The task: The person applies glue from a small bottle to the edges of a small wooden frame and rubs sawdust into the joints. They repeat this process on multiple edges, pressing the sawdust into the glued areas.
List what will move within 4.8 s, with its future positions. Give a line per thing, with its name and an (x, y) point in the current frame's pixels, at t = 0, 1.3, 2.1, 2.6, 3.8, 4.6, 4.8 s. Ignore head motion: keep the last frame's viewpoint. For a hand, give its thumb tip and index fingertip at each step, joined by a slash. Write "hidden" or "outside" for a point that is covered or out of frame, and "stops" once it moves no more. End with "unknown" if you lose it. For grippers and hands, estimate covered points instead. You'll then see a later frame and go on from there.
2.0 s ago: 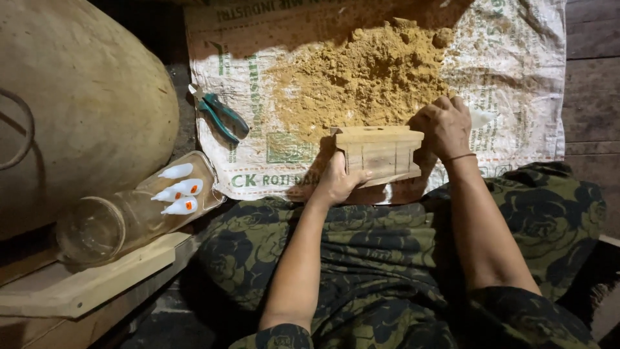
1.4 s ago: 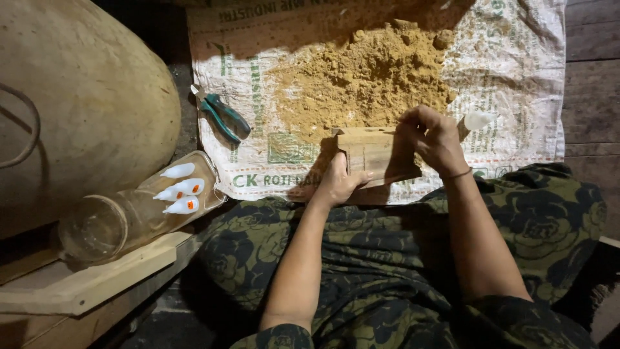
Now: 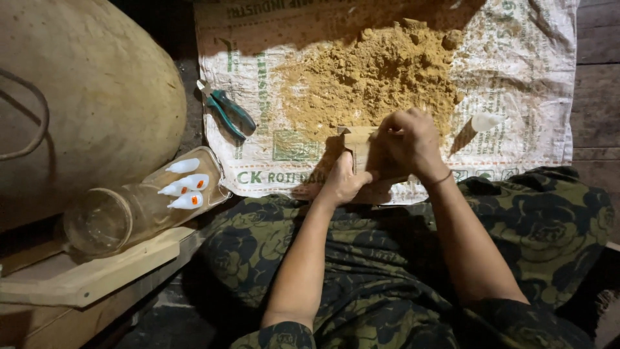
small white glue bottle: (485, 122) (485, 122) (485, 122) (485, 122) (485, 122) (386, 163) (373, 168)
left hand: (367, 180)/(356, 171) (377, 181)/(361, 165) (372, 178)/(355, 169) (372, 177)/(356, 166) (386, 177)/(371, 160) (350, 160)/(348, 171) (347, 157)/(354, 170)
right hand: (385, 133)/(385, 132) (408, 126)/(401, 121) (433, 135)/(424, 129) (422, 144)/(426, 141) (474, 132)/(517, 123) (389, 170)/(391, 159) (377, 171)/(379, 161)

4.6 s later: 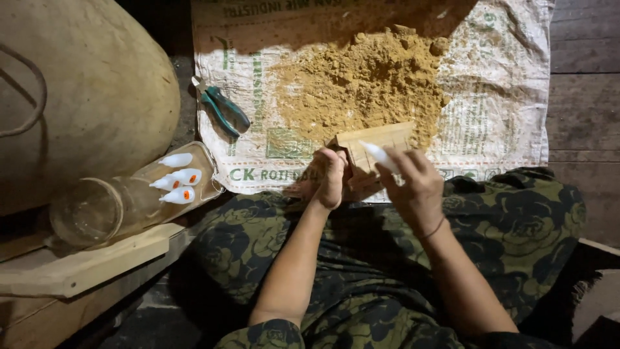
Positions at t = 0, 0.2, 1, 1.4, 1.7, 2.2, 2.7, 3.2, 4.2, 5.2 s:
small white glue bottle: (380, 156) (368, 161) (355, 160) (353, 161) (353, 161) (362, 158) (372, 157) (382, 155) (401, 150) (413, 149)
left hand: (342, 158)/(341, 169) (340, 156)/(347, 168) (340, 157)/(348, 170) (340, 156)/(349, 170) (339, 155)/(349, 170) (337, 150)/(352, 168) (331, 144)/(353, 167) (326, 149)/(348, 168) (346, 158)/(347, 171) (328, 155)/(342, 168)
right hand: (382, 165)/(384, 154) (370, 165)/(373, 155) (366, 167)/(358, 157) (364, 167)/(354, 159) (365, 169)/(355, 159) (374, 170)/(365, 158) (382, 167)/(374, 153) (390, 162)/(383, 153) (407, 153)/(403, 147) (416, 151)/(415, 143)

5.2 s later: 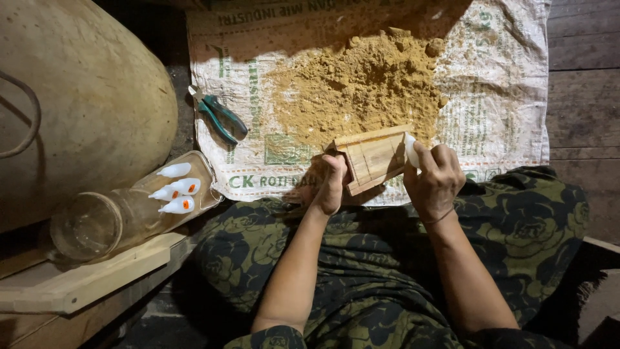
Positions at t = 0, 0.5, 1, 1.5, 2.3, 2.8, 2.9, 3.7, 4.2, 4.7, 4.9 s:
small wooden box frame: (374, 158) (376, 160) (371, 162) (372, 160) (366, 151) (368, 160) (366, 163) (364, 167) (343, 143) (339, 143) (345, 146)
small white glue bottle: (413, 152) (443, 142) (435, 152) (433, 151) (453, 135) stops
left hand: (327, 159)/(341, 172) (324, 171)/(323, 165) (338, 167)/(345, 167) (331, 164)/(341, 176) (297, 144)/(346, 129) (293, 145)/(353, 136) (296, 146)/(344, 152) (347, 173)/(345, 175) (318, 137)/(321, 149) (311, 138)/(313, 155) (314, 136)/(315, 158)
right hand: (415, 154)/(415, 146) (437, 148)/(449, 144) (432, 154)/(442, 151) (438, 154)/(440, 153) (395, 172)/(405, 150) (391, 165)/(401, 172) (406, 149)/(405, 175) (390, 139)/(397, 146) (413, 127)/(422, 113) (398, 137)/(401, 136) (397, 153)/(401, 149)

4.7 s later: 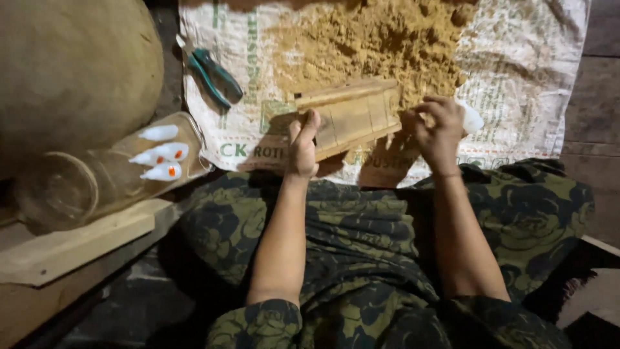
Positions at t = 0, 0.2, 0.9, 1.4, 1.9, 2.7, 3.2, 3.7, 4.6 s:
small wooden box frame: (349, 118) (355, 122) (362, 135) (370, 131) (371, 125) (370, 127) (370, 121) (363, 109) (373, 123)
left hand: (318, 109)/(318, 129) (322, 107)/(320, 132) (328, 121)/(328, 138) (350, 182)/(331, 119) (341, 164)/(333, 111) (340, 162)/(335, 115) (362, 161)/(349, 109) (353, 148)/(336, 102) (346, 157)/(340, 111)
right hand: (411, 115)/(414, 114) (411, 134)/(415, 130) (391, 161)/(402, 148) (405, 151)/(428, 136) (412, 147)/(428, 127) (404, 142)/(425, 130) (431, 113)/(439, 109) (416, 122)/(422, 118) (407, 138)/(420, 121)

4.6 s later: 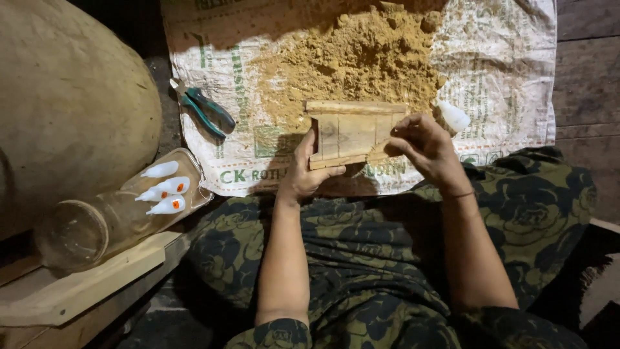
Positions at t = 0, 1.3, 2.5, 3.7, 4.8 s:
small wooden box frame: (356, 134) (360, 133) (340, 116) (354, 119) (345, 115)
left hand: (335, 169)/(324, 127) (343, 170)/(330, 127) (335, 157)/(314, 120) (345, 155)/(327, 116) (345, 155)/(323, 117)
right hand: (388, 144)/(398, 127) (385, 144)/(400, 121) (398, 120)/(404, 107) (334, 170)/(336, 149) (398, 112)/(400, 114)

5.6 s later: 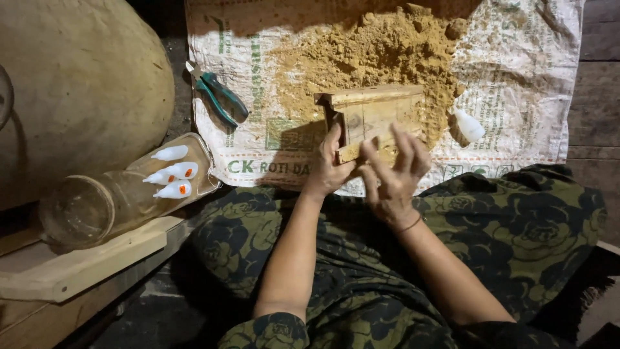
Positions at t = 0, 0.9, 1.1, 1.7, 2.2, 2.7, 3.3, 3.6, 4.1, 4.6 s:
small wooden box frame: (378, 121) (379, 122) (375, 123) (379, 131) (381, 133) (378, 132) (380, 134) (380, 133) (375, 124) (365, 121)
left hand: (364, 164)/(348, 122) (365, 163)/(355, 121) (355, 160)/(348, 124) (355, 168)/(348, 129) (358, 169)/(349, 123) (343, 167)/(336, 126) (350, 168)/(343, 130) (353, 169)/(345, 128) (347, 163)/(334, 121) (353, 157)/(340, 120)
right hand: (361, 166)/(361, 143) (348, 177)/(346, 157) (367, 170)/(360, 154) (393, 148)/(445, 100) (370, 143)/(398, 104) (423, 145)/(446, 115) (400, 145)/(432, 114) (399, 138)/(429, 117) (344, 180)/(341, 156) (429, 141)/(433, 135)

